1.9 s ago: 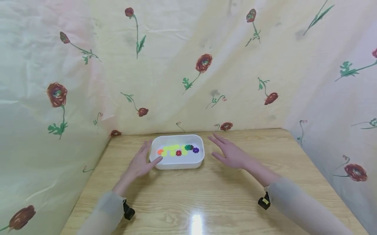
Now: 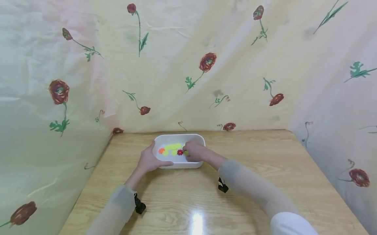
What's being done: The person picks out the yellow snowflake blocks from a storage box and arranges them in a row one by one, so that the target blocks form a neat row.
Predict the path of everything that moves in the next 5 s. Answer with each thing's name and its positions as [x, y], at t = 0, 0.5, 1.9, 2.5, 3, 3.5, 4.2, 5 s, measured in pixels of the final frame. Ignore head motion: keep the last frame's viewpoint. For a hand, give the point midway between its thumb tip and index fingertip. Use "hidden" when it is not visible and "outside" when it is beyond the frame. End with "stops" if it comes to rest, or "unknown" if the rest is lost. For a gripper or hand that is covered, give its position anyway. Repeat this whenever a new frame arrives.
yellow snowflake block: [186, 153] [185, 154] [217, 142] [214, 149] [215, 150] [212, 153] stops
right hand: [191, 155] [193, 156] [222, 144] [220, 149] [220, 151] [218, 155] [217, 153] [202, 135]

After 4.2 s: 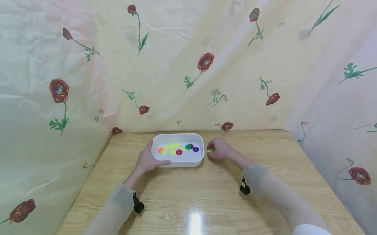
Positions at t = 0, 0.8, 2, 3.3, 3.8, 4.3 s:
yellow snowflake block: [184, 148] [184, 148] [184, 148] [192, 139] [203, 135] [210, 135]
right hand: [215, 151] [201, 134] [191, 149] [196, 141] [207, 136] [214, 136]

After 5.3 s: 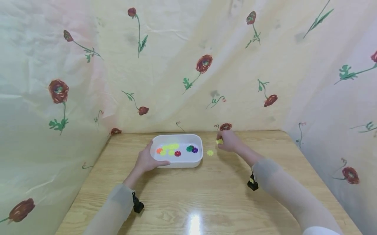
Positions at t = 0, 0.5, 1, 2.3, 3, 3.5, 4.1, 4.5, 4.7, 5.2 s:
yellow snowflake block: [220, 142] [218, 146] [217, 149] stops
right hand: [224, 142] [224, 147] [224, 150] [222, 143] [201, 131] [187, 136] [181, 142] [180, 146] [179, 147] [180, 150]

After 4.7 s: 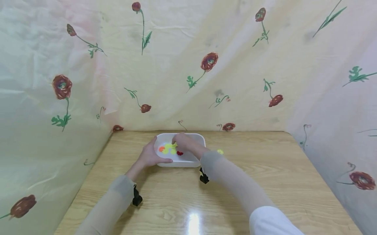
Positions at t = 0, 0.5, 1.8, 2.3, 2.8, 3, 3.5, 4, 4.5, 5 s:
yellow snowflake block: [175, 146] [175, 147] [192, 138] [205, 135] [212, 135] [214, 135] [221, 138] [225, 142] [228, 145] [230, 148]
right hand: [181, 146] [182, 149] [196, 140] [209, 137] [216, 136] [218, 136] [225, 140] [230, 143] [233, 147] [234, 150]

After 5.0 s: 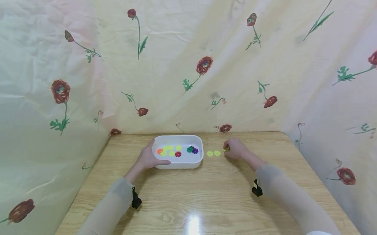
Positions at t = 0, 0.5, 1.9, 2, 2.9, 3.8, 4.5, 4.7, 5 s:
yellow snowflake block: [179, 148] [179, 148] [179, 148] [179, 148] [179, 148] [177, 148] [177, 149] [178, 146] [182, 141]
right hand: [231, 151] [231, 151] [223, 135] [219, 134] [189, 139] [182, 149] [183, 151] [182, 148] [186, 143]

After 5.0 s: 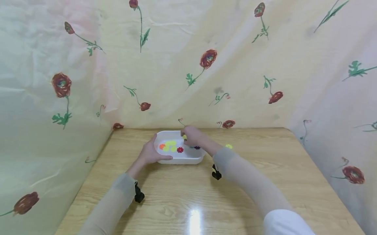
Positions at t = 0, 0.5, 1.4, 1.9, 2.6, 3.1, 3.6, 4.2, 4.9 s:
yellow snowflake block: [185, 137] [200, 132] [223, 136] [232, 141] [237, 147] [238, 148] hidden hidden [238, 149]
right hand: [189, 139] [203, 133] [228, 136] [237, 142] [242, 149] [243, 149] [233, 144] [232, 148] [226, 137]

